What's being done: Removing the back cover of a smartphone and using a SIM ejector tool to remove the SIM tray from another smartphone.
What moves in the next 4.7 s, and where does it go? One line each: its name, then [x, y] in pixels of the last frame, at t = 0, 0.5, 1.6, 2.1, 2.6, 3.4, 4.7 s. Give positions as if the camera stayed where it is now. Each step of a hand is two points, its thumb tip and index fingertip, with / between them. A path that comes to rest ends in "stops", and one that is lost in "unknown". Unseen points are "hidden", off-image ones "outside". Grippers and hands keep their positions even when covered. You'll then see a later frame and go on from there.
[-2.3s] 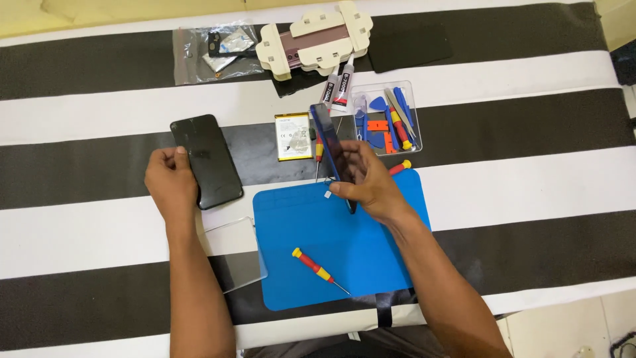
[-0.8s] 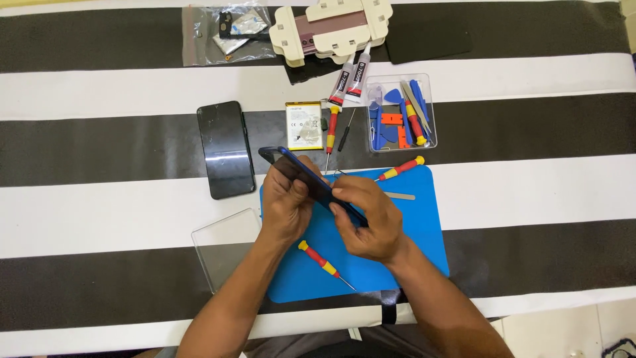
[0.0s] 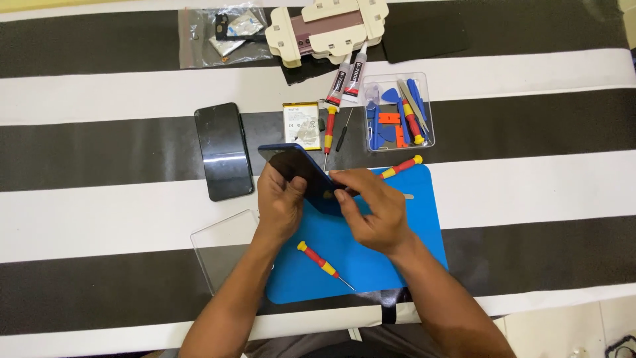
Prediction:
blue-edged smartphone: [303, 177] [296, 168] [242, 142] [303, 171] [306, 172] [304, 168] [290, 168]
blue triangular pry pick: [388, 132] [388, 132] [388, 132] [388, 132] [388, 132] [387, 133] [362, 196]
left hand: [300, 171]/[302, 160] [285, 158]/[286, 144] [234, 137]/[222, 118] [299, 163]/[298, 124] [302, 167]/[299, 135] [300, 165]/[295, 133] [298, 174]/[272, 155]
right hand: [339, 190]/[332, 174] [348, 197]/[333, 186] [390, 163]/[382, 150] [475, 273]/[470, 260] unknown

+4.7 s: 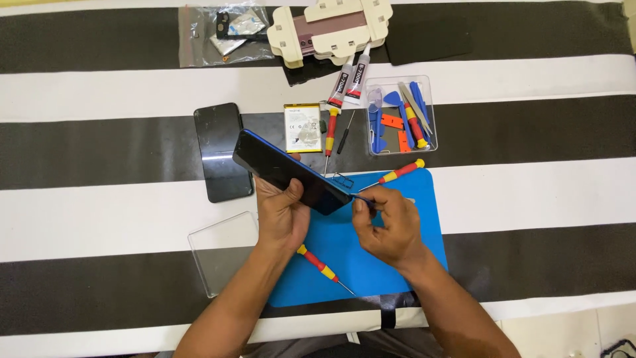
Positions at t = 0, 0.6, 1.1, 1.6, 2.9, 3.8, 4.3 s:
blue-edged smartphone: [292, 172] [288, 174] [287, 175] [290, 172] [324, 197] [269, 193] [271, 191]
blue triangular pry pick: [365, 201] [365, 203] [362, 206] [364, 200] [390, 180] [314, 237] [316, 230]
left hand: [301, 178]/[274, 158] [301, 178]/[269, 158] [300, 179]/[264, 156] [305, 180]/[271, 150] [329, 190]/[321, 164] [254, 174]/[266, 181] [257, 170]/[270, 182]
right hand: [360, 198]/[358, 195] [358, 200]/[359, 203] [356, 199]/[359, 211] [359, 196]/[362, 200] [387, 174]/[381, 178] [307, 237]/[317, 246] [308, 225]/[320, 244]

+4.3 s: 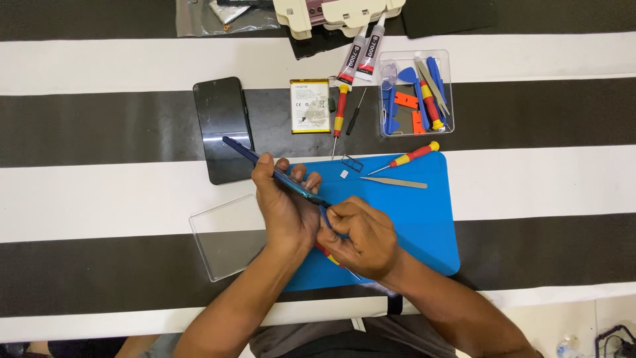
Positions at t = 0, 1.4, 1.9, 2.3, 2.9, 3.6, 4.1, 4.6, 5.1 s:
blue triangular pry pick: [325, 216] [341, 193] [344, 196] [338, 198] [341, 199] [351, 192] [341, 194] [346, 196] [345, 191]
left hand: [262, 151]/[275, 164] [291, 157]/[233, 166] [288, 155]/[246, 164] [281, 160]/[270, 164] [277, 158]/[258, 163] [302, 153]/[236, 164] [285, 151]/[261, 161] [292, 152]/[244, 162] [292, 149]/[231, 158]
right hand: [317, 211]/[329, 230] [337, 189]/[340, 203] [342, 189]/[343, 204] [339, 192]/[340, 214] [335, 194]/[341, 215] [345, 187]/[347, 203] [341, 188]/[340, 212] [341, 185]/[342, 210] [339, 183]/[341, 200]

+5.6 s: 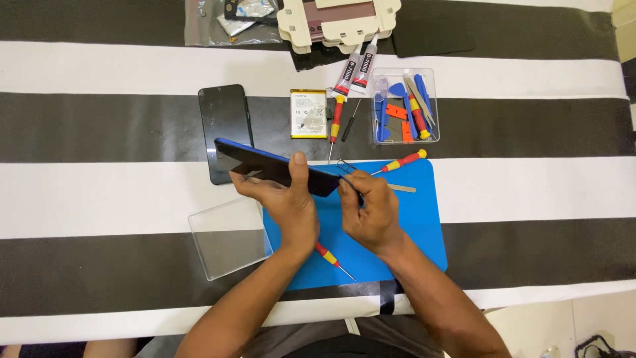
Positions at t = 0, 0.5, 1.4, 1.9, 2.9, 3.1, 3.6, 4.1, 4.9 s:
blue triangular pry pick: [351, 186] [345, 190] [342, 194] [349, 193] [342, 192] [342, 195] [335, 201] [340, 199] [340, 194]
left hand: [307, 151]/[234, 160] [298, 143]/[243, 151] [300, 146]/[243, 156] [316, 145]/[237, 150] [296, 138]/[246, 152] [295, 138]/[250, 153] [285, 143]/[257, 163] [295, 147]/[260, 168] [289, 140]/[238, 160]
right hand: [343, 182]/[342, 189] [343, 188]/[339, 189] [338, 190]/[336, 202] [340, 188]/[341, 196] [338, 189]/[337, 200] [338, 193]/[339, 205] [325, 193]/[334, 209] [330, 192]/[336, 209] [331, 188]/[331, 198]

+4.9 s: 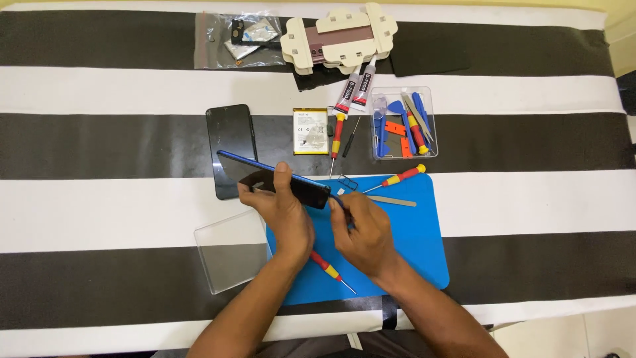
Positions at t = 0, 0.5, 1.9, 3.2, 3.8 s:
blue-edged smartphone: [273, 179] [278, 180] [275, 184] [269, 177] [265, 167]
blue triangular pry pick: [341, 206] [340, 203] [339, 213] [344, 215] [350, 220]
left hand: [291, 154]/[242, 173] [304, 153]/[250, 172] [288, 173]/[257, 173] [249, 159]/[269, 173] [262, 157]/[260, 151]
right hand: [332, 200]/[332, 210] [333, 197]/[331, 205] [333, 207]/[331, 213] [332, 209]/[328, 208] [378, 198]/[370, 174]

